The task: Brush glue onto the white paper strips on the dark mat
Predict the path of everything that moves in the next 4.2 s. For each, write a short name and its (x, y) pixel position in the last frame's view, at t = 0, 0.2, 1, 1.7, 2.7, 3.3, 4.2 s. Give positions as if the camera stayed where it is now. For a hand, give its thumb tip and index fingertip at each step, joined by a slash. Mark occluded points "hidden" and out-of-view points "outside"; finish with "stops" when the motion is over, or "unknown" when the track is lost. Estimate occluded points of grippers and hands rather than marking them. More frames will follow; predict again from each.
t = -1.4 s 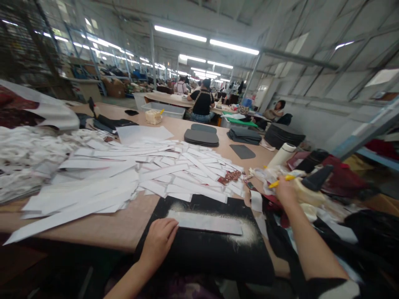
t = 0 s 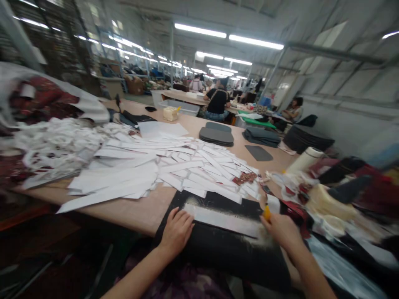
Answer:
yellow-handled glue brush: (267, 212) (251, 200) (163, 182) (150, 190) (259, 219) (257, 220) (251, 219)
white paper strip: hidden hidden (115, 194) hidden (223, 220) (222, 220) (216, 220)
left hand: (193, 223)/(197, 219) (171, 207)/(174, 204) (143, 188)/(146, 190) unknown
right hand: (266, 216)/(267, 221) (247, 201)/(243, 197) (158, 183)/(156, 176) (150, 193)/(146, 191) (251, 222)/(250, 215) (249, 224)/(248, 217) (249, 223)/(241, 213)

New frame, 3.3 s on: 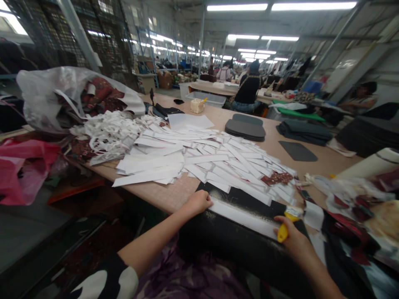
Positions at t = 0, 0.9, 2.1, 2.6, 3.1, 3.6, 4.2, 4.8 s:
yellow-handled glue brush: (286, 226) (280, 224) outside (244, 204) (339, 253) (218, 190) (227, 191) (343, 250)
left hand: (210, 203)/(208, 204) (212, 203)/(213, 200) (225, 225)/(227, 216) (229, 231)/(229, 218) (231, 230)/(230, 218) (249, 248)/(243, 225) (248, 246)/(243, 225) (273, 232)/(270, 234)
right hand: (276, 228)/(275, 220) (278, 227)/(268, 215) outside (246, 203)/(243, 204) (316, 240)/(313, 241) (213, 194)/(212, 196) (227, 194)/(227, 196) (334, 242)/(326, 241)

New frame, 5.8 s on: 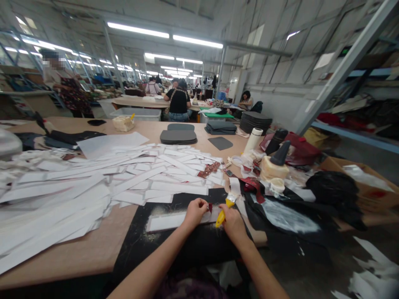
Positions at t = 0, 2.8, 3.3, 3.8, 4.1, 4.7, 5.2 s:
yellow-handled glue brush: (226, 208) hidden hidden hidden (191, 214) (163, 207) (184, 197)
white paper strip: (183, 220) outside hidden hidden hidden hidden hidden
red patterned strip with white backing: (209, 208) (33, 137) hidden hidden hidden hidden hidden
left hand: (207, 205)/(210, 207) outside (129, 169)/(129, 170) (136, 189)/(138, 183) (157, 239)/(161, 233) (160, 239)/(162, 234) (161, 238)/(163, 232)

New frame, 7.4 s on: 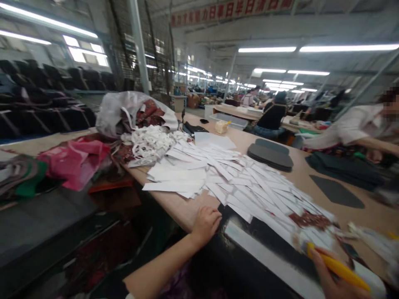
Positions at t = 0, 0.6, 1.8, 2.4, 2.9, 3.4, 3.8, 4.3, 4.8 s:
yellow-handled glue brush: hidden (236, 215) (197, 191) (195, 191) (205, 191) outside (344, 296) (338, 292) (336, 292)
white paper strip: hidden (168, 186) (171, 187) (143, 174) (177, 194) (268, 258) (272, 262) (269, 262) (267, 259)
left hand: (219, 218)/(221, 217) (196, 191)/(196, 192) (164, 177)/(165, 173) (124, 165)/(129, 166) (176, 186)/(176, 181) (235, 213)/(232, 213) (232, 228)/(230, 228) stops

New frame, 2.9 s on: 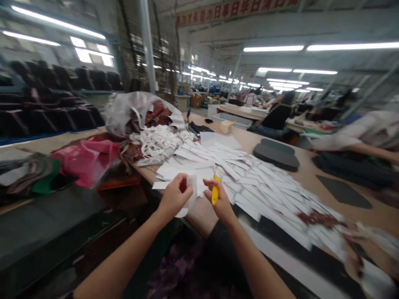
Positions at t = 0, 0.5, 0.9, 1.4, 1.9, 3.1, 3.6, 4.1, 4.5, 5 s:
yellow-handled glue brush: (216, 189) (347, 298) (354, 292) (347, 290) (346, 289) outside outside outside outside outside
white paper strip: (190, 191) (278, 254) (281, 259) (279, 259) (277, 256) (274, 253) stops
left hand: (190, 184)/(189, 179) (245, 210)/(242, 210) (240, 225)/(239, 226) (239, 226)/(237, 227) (240, 225)/(237, 228) (279, 278)/(285, 265) unknown
right hand: (206, 193)/(208, 186) (324, 292)/(320, 277) (336, 287)/(332, 277) (332, 288)/(328, 276) outside/(326, 274) outside outside outside outside unknown

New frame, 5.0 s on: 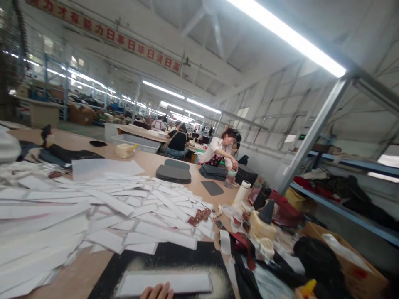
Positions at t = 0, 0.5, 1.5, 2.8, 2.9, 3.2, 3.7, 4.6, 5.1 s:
yellow-handled glue brush: (267, 266) (261, 259) (213, 271) (205, 259) (236, 262) (220, 282) (242, 277) (217, 277) (208, 273)

